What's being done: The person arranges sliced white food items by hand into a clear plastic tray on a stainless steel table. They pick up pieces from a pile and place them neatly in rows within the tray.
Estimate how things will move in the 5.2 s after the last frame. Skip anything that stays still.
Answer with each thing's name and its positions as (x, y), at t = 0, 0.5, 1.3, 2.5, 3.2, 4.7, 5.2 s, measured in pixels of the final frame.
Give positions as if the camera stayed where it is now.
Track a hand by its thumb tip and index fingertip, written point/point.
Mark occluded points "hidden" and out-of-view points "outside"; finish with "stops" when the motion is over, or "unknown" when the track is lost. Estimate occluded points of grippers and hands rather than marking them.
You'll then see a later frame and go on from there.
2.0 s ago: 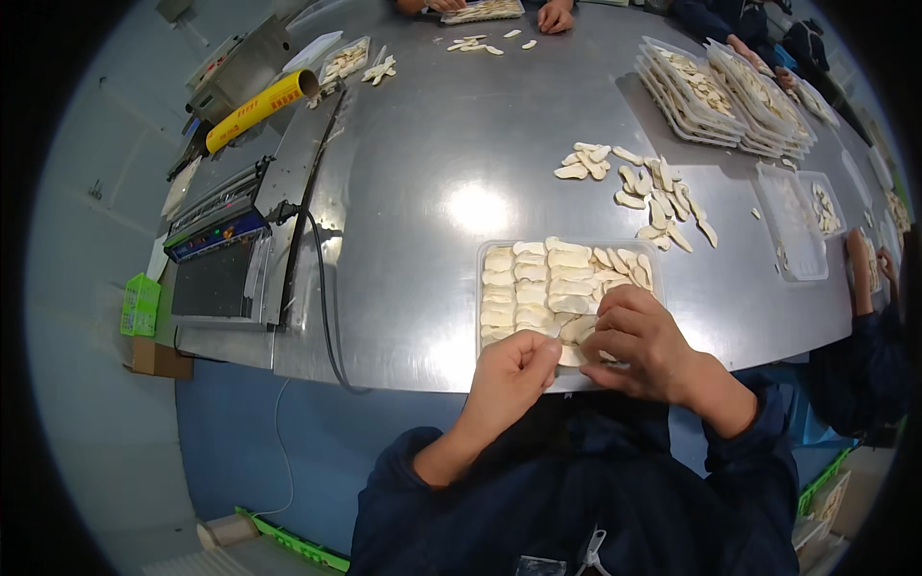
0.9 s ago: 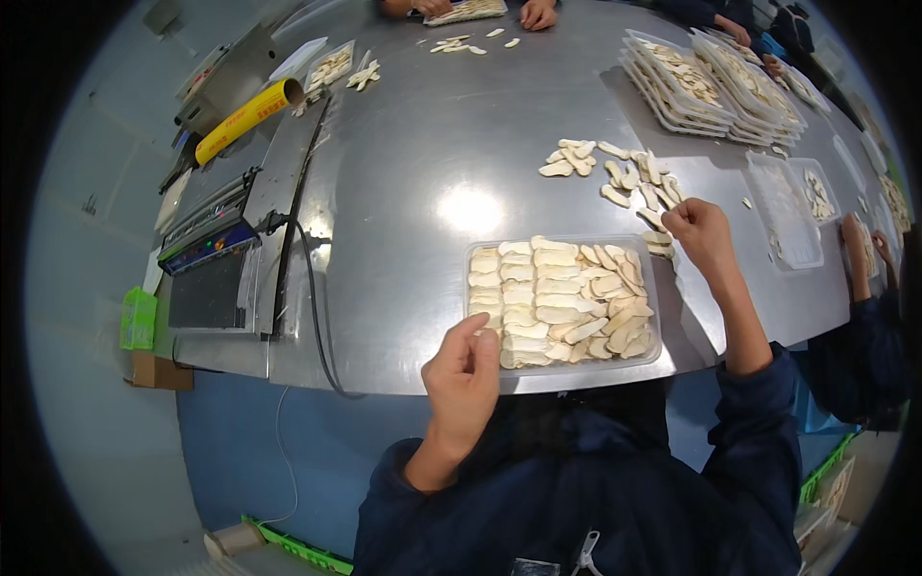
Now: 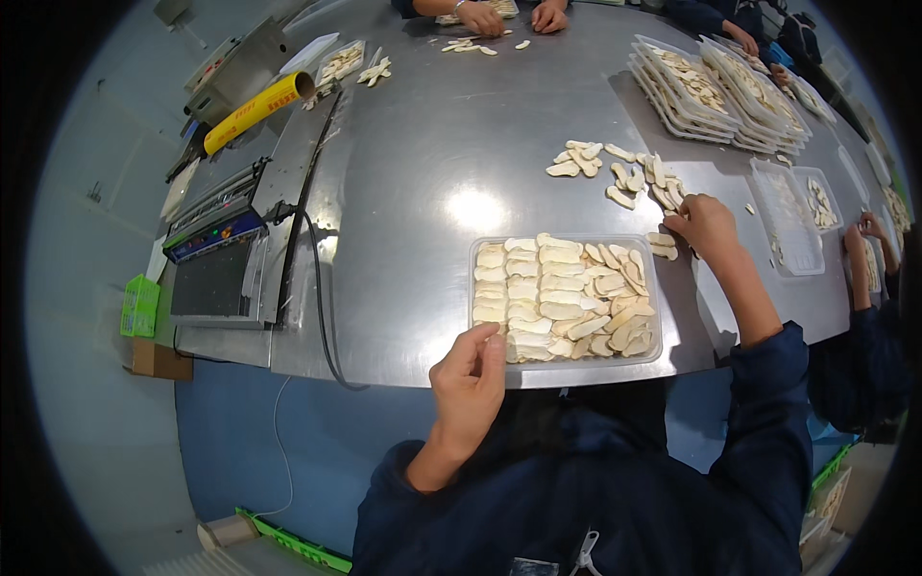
long white food slice: (673, 219) (658, 255) (576, 375) hidden hidden hidden hidden
short white food slice: hidden hidden (702, 253) (700, 251) (557, 369) hidden hidden
left hand: (498, 340)/(496, 328) (554, 352)/(554, 337) (545, 379)/(559, 364) (425, 313)/(418, 300) (546, 359)/(547, 366) (443, 306)/(440, 298) (447, 305)/(445, 299)
right hand: (673, 218)/(688, 221) (668, 258)/(664, 263) (594, 387)/(592, 367) (711, 269)/(715, 270) (587, 373)/(586, 359) (576, 168)/(585, 163) (591, 172)/(604, 172)

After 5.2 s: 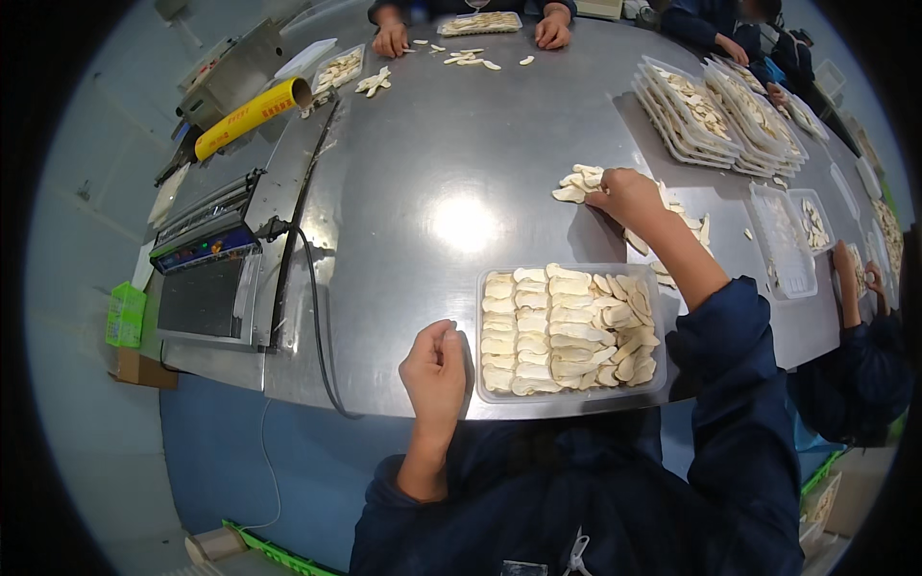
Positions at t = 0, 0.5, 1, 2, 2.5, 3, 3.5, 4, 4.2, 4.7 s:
broad white food slice: (595, 189) (617, 307) (584, 402) (559, 381) stops
thin white food slice: hidden hidden hidden hidden hidden hidden (620, 313) (619, 314) (617, 331) (595, 296)
left hand: (451, 333)/(449, 326) (515, 365)/(509, 346) (557, 401)/(559, 409) (469, 348)/(469, 339) (446, 354)/(445, 345) (445, 351)/(447, 341) (422, 327)/(420, 317) stops
right hand: (597, 198)/(609, 198) (604, 322)/(606, 320) (595, 412)/(597, 393) (671, 351)/(670, 351) (645, 253)/(650, 250) (647, 245)/(654, 244) (644, 332)/(645, 326) (634, 344)/(640, 339) (637, 342)/(644, 337) (600, 297)/(614, 316)

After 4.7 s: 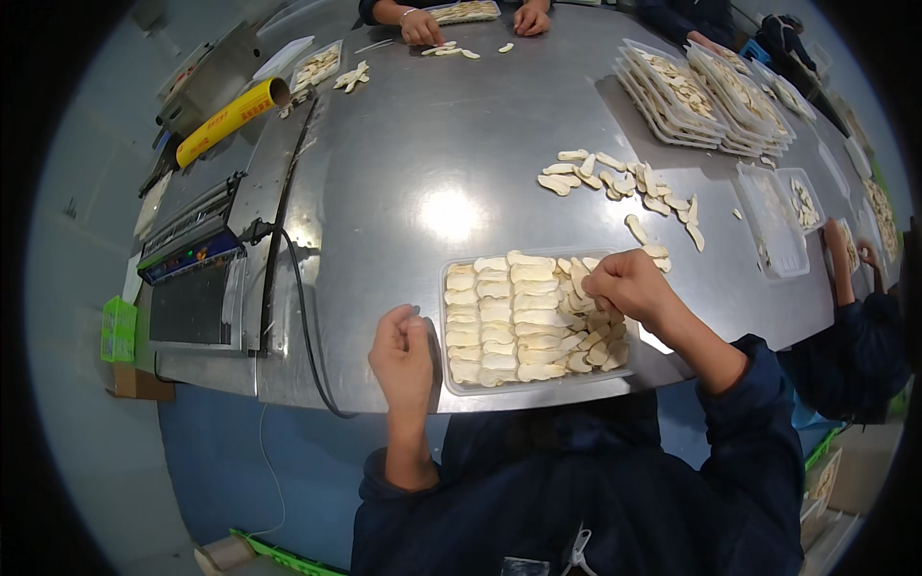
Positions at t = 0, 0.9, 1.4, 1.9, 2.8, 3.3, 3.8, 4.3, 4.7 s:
left hand: (416, 321)/(413, 310) (410, 319)/(406, 310) (410, 320)/(407, 310) (411, 320)/(407, 310) (417, 321)/(412, 311) (422, 308)/(420, 299) (471, 304)/(477, 300) (432, 327)/(432, 316) (402, 332)/(401, 323)
right hand: (588, 283)/(602, 301) (625, 346)/(627, 341) (597, 365)/(615, 361) (641, 357)/(647, 360) (631, 328)/(628, 321) (632, 244)/(634, 242) (731, 247)/(728, 254) (634, 228)/(643, 230) (562, 187)/(567, 152)

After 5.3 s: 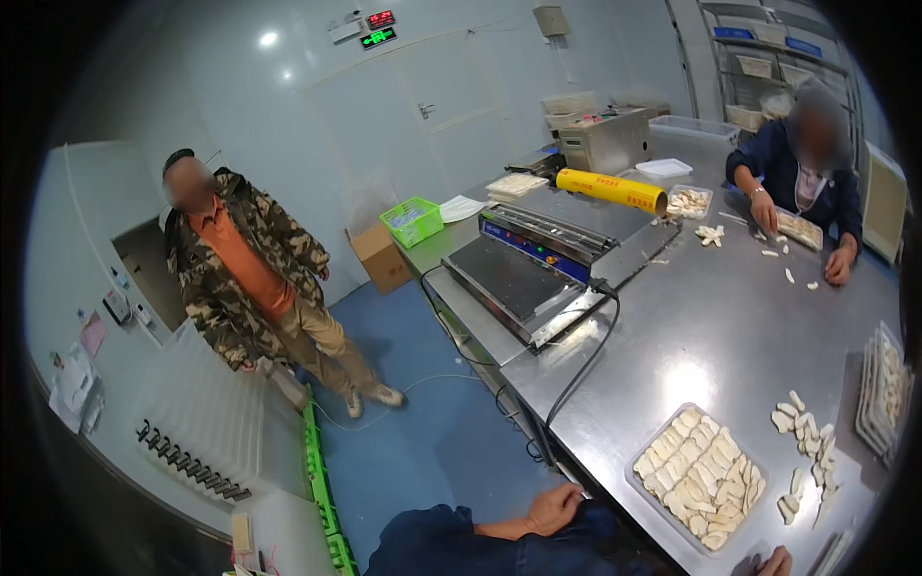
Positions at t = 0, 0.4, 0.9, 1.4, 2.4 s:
left hand: (583, 503)/(583, 495) (627, 540)/(638, 524) (623, 530)/(636, 520) (571, 398)/(584, 396) (613, 417)/(613, 418)

